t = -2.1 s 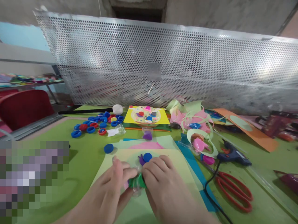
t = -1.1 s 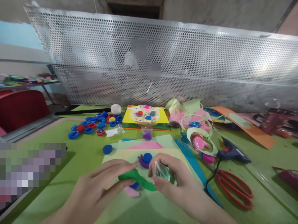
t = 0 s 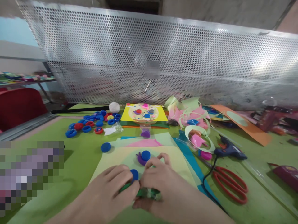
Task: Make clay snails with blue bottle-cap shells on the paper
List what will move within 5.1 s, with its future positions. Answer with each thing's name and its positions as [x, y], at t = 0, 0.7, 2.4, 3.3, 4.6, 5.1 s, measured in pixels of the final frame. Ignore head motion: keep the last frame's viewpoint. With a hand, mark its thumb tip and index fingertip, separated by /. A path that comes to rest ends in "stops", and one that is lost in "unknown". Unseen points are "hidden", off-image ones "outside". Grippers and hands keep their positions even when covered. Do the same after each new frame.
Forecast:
small clear bag of green clay: [152, 193] [159, 171] [143, 176] [128, 180] [138, 190] [139, 196]
green clay piece: [126, 187] [122, 182] [120, 154] stops
left hand: [131, 186]/[135, 190] [132, 189]/[127, 182] [149, 190]/[150, 159] [135, 189]/[136, 151] [126, 168]/[125, 180] [131, 174]/[129, 185]
right hand: [132, 206]/[146, 201] [143, 173]/[148, 173] [148, 157]/[142, 139] [145, 197]/[133, 185] [148, 168]/[149, 179] [143, 173]/[145, 186]

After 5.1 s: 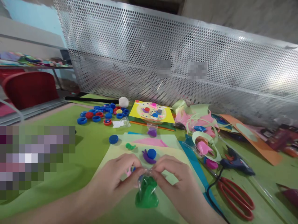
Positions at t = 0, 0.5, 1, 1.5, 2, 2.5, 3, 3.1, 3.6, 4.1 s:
small clear bag of green clay: [147, 191] [144, 200] [177, 141] [176, 135] stops
green clay piece: [130, 147] [130, 147] [137, 157] [144, 167] [147, 171] [146, 175] [149, 177] [148, 180] [119, 147] hidden
left hand: [141, 168]/[136, 179] [142, 167]/[134, 180] [129, 149]/[139, 147] [141, 168]/[149, 168] [146, 177]/[147, 178] [148, 180]/[143, 180] [144, 178]/[141, 182] [145, 180]/[142, 184] [130, 147]/[122, 157] [133, 142]/[138, 147]
right hand: [153, 170]/[153, 182] [150, 174]/[148, 182] [182, 138]/[186, 129] [145, 170]/[152, 173] [146, 174]/[153, 183] [150, 170]/[153, 184] [141, 177]/[157, 192] [140, 181]/[158, 195] [170, 143]/[165, 159] [158, 157]/[152, 146]

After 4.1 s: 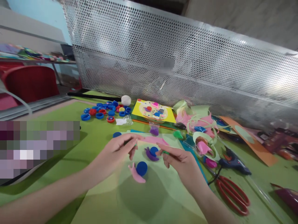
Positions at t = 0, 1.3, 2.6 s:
left hand: [139, 139]/[142, 144] [156, 180]/[150, 186] [143, 146]/[143, 139]
right hand: [162, 154]/[156, 144] [146, 176]/[161, 200] [159, 154]/[153, 145]

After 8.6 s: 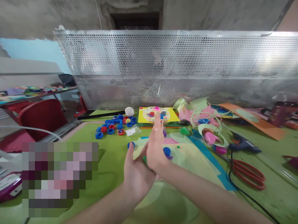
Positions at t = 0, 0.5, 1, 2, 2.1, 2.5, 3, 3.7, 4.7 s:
green clay piece: [145, 160] [150, 154] [152, 157] [156, 153] [154, 154] [154, 155] [157, 155] [158, 148] [156, 155]
left hand: [136, 141]/[153, 137] [136, 141]/[155, 140] [151, 144]/[158, 141] [155, 148]/[152, 148] [155, 148]/[152, 148] [155, 147]/[154, 149] [159, 149]/[159, 150] [130, 126]/[131, 126] unknown
right hand: [149, 130]/[156, 115] [159, 114]/[158, 102] [146, 165]/[154, 157] [153, 158]/[163, 158] [152, 160]/[161, 158] [152, 161]/[162, 160] [155, 162]/[160, 158] [159, 153]/[161, 154] [157, 158]/[159, 160]

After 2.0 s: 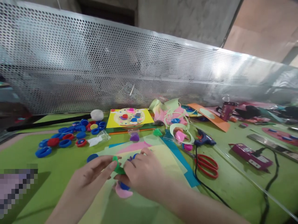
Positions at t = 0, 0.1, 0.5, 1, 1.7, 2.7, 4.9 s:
green clay piece: [118, 167] [117, 170] [117, 171] [119, 171] [123, 160] [122, 169] [120, 168]
red bottle cap: [53, 142] [53, 142] [53, 142] [53, 142] [53, 142] hidden [78, 169]
left hand: [117, 162]/[116, 161] [116, 162]/[117, 161] [116, 162]/[118, 162] [121, 163]/[124, 163] [85, 138]/[90, 136] unknown
right hand: [116, 174]/[129, 171] [114, 177]/[127, 172] [115, 178]/[128, 173] [119, 178]/[126, 172] [125, 166]/[128, 166] [123, 172]/[126, 173] [122, 172]/[120, 172]

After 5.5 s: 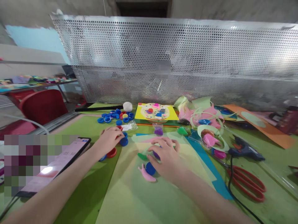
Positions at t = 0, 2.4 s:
blue bottle cap: [124, 142] [133, 141]
dark blue hot glue gun: [245, 150] outside
left hand: [124, 136]/[124, 132] [140, 144]/[137, 145]
right hand: [150, 153]/[148, 154] [277, 128]/[285, 133]

